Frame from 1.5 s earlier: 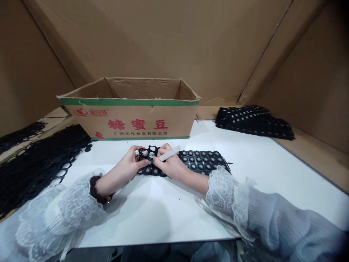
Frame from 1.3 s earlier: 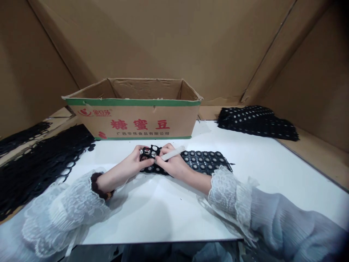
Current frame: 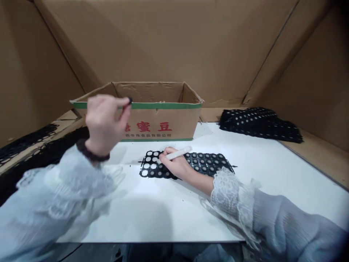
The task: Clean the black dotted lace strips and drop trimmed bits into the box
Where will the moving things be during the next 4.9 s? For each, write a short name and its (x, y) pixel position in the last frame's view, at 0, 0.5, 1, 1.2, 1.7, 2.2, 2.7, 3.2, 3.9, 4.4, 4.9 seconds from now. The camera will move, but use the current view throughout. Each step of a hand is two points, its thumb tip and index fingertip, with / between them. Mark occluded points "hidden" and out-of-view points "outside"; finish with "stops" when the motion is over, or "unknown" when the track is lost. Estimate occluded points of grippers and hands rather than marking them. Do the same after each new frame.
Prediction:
black dotted lace strip: (191, 162) (191, 162) (191, 162) (191, 162) (189, 164) (189, 164) (189, 164) (192, 163) (192, 163) (181, 169) (180, 168)
white pen-shaped trimming tool: (177, 154) (179, 151) (173, 152) (172, 152) (168, 155) (169, 154) (167, 155) (174, 150) (178, 144) (179, 146) (179, 148)
left hand: (128, 109)/(127, 102) (149, 182)/(148, 168) (152, 169)/(149, 172) (150, 170)/(148, 173) (151, 168)/(146, 173) (151, 172)/(150, 173) (144, 170)/(147, 173) (123, 95)/(118, 99) (161, 147)/(157, 146) (162, 154)/(160, 150) (162, 152)/(158, 145)
right hand: (162, 155)/(169, 161) (163, 152)/(168, 154) (162, 156)/(170, 154) (162, 156)/(169, 155) (160, 162)/(164, 159) (161, 160)/(166, 158) (160, 161)/(164, 159) (164, 153)/(169, 153) (169, 145)/(171, 148) (169, 150)/(174, 154) (170, 148)/(175, 156)

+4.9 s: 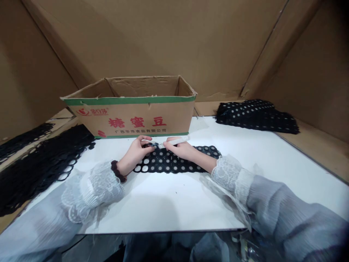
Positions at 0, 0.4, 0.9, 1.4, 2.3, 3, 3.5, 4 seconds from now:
white pen-shaped trimming tool: (173, 142) (171, 145) (171, 146) (174, 144) (175, 143) (171, 149) stops
left hand: (157, 147)/(153, 140) (156, 148)/(151, 139) (156, 146)/(153, 141) (107, 89)/(105, 83) (156, 149)/(153, 140) (157, 153)/(154, 140) (113, 107)/(111, 107) (149, 141)/(147, 142)
right hand: (165, 142)/(170, 150) (163, 144)/(170, 150) (164, 144)/(171, 151) (164, 144)/(172, 150) (165, 143)/(171, 152) (160, 149)/(166, 156) (162, 148)/(169, 156) (162, 147)/(170, 155)

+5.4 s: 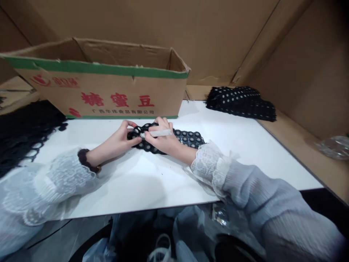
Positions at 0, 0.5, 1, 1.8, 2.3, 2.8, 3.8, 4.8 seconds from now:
black dotted lace strip: (162, 140) (159, 146) (159, 146) (157, 144) (154, 145) (153, 144) (150, 142) (151, 139)
white pen-shaped trimming tool: (158, 133) (162, 131) (160, 133) (157, 129) (153, 131) (154, 130) (154, 129) (151, 132)
left hand: (142, 137)/(138, 127) (116, 117)/(115, 116) unknown
right hand: (146, 132)/(151, 138) (150, 131)/(157, 139) (148, 133)/(156, 142) (142, 127)/(148, 133) (141, 131)/(148, 137) (144, 130)/(149, 135) (144, 129)/(148, 134) (138, 132)/(143, 138)

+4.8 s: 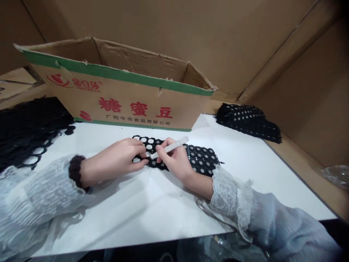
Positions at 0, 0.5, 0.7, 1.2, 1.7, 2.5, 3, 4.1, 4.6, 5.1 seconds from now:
white pen-shaped trimming tool: (171, 147) (172, 146) (180, 141) (181, 141) (181, 144) (179, 145) (182, 141) (179, 144) stops
right hand: (157, 146)/(161, 152) (161, 146)/(162, 151) (168, 139)/(172, 144) (169, 139)/(170, 144) (169, 140)/(170, 152) (167, 140)/(171, 152) (171, 141)/(175, 154) (166, 142)/(170, 153) (167, 142)/(170, 154) (167, 143)/(172, 156)

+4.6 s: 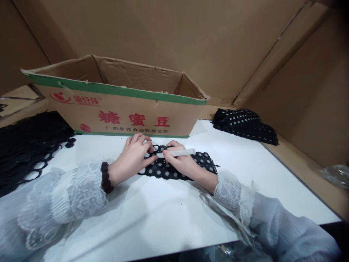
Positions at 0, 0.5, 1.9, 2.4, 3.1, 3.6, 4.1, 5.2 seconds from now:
white pen-shaped trimming tool: (177, 153) (176, 152) (179, 154) (180, 155) (175, 159) (175, 160) (174, 159) (171, 155)
left hand: (156, 155)/(152, 153) (112, 59)/(109, 60) (155, 163)/(151, 164) (154, 162)/(150, 163) (152, 164)/(150, 164) (154, 163)/(149, 154) (149, 162)/(145, 162) (147, 172)/(142, 171)
right hand: (165, 150)/(169, 162) (166, 151)/(170, 164) (168, 154)/(169, 167) (168, 156)/(170, 168) (161, 158)/(165, 167) stops

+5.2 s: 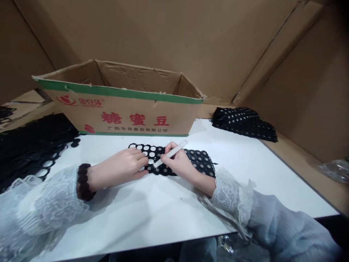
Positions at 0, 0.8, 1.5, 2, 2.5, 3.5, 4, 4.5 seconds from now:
white pen-shaped trimming tool: (171, 153) (168, 149) (164, 152) (163, 153) (167, 150) (180, 153) stops
left hand: (148, 169)/(144, 168) (146, 165)/(139, 169) (149, 169)/(146, 165) (141, 162)/(140, 166) (97, 71)/(88, 75) (155, 148)/(154, 140) (157, 148)/(151, 142) (155, 148)/(152, 144)
right hand: (162, 156)/(167, 154) (161, 154)/(164, 152) (158, 154)/(161, 153) (157, 157)/(160, 156) (161, 152)/(163, 152) (168, 149)/(171, 154) stops

